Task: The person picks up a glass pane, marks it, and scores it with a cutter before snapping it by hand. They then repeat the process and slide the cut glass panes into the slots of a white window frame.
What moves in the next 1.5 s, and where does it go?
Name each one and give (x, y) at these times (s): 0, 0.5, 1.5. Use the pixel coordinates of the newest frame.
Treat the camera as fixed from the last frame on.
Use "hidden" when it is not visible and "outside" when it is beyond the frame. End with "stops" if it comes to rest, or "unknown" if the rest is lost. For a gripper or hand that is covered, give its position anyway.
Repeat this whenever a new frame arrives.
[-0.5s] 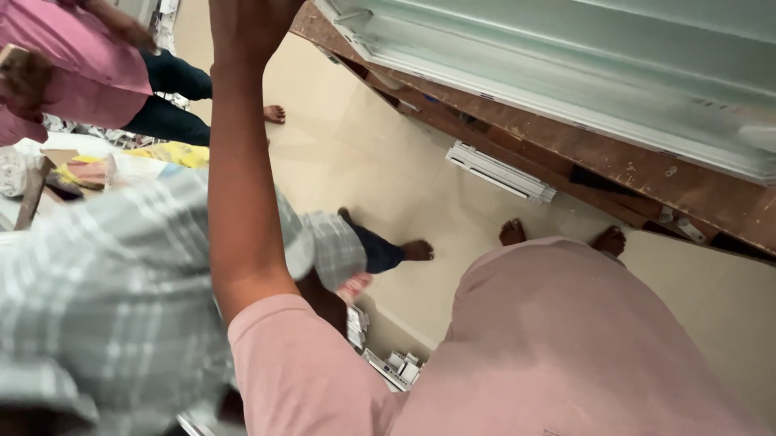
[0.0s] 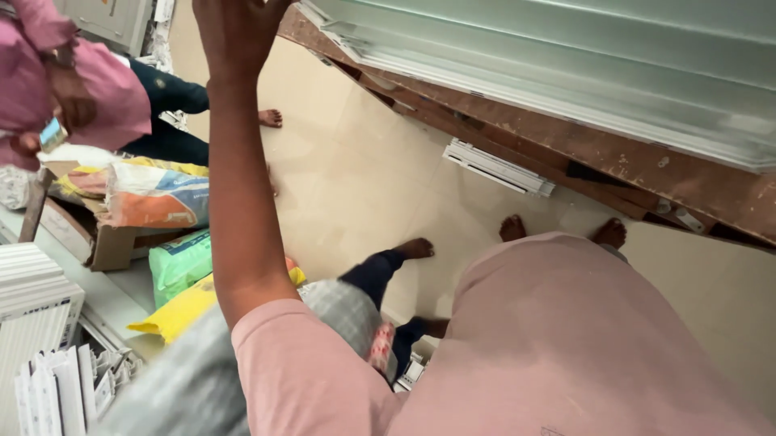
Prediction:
white window frame with glass louvers: hidden (544, 57) (561, 60)

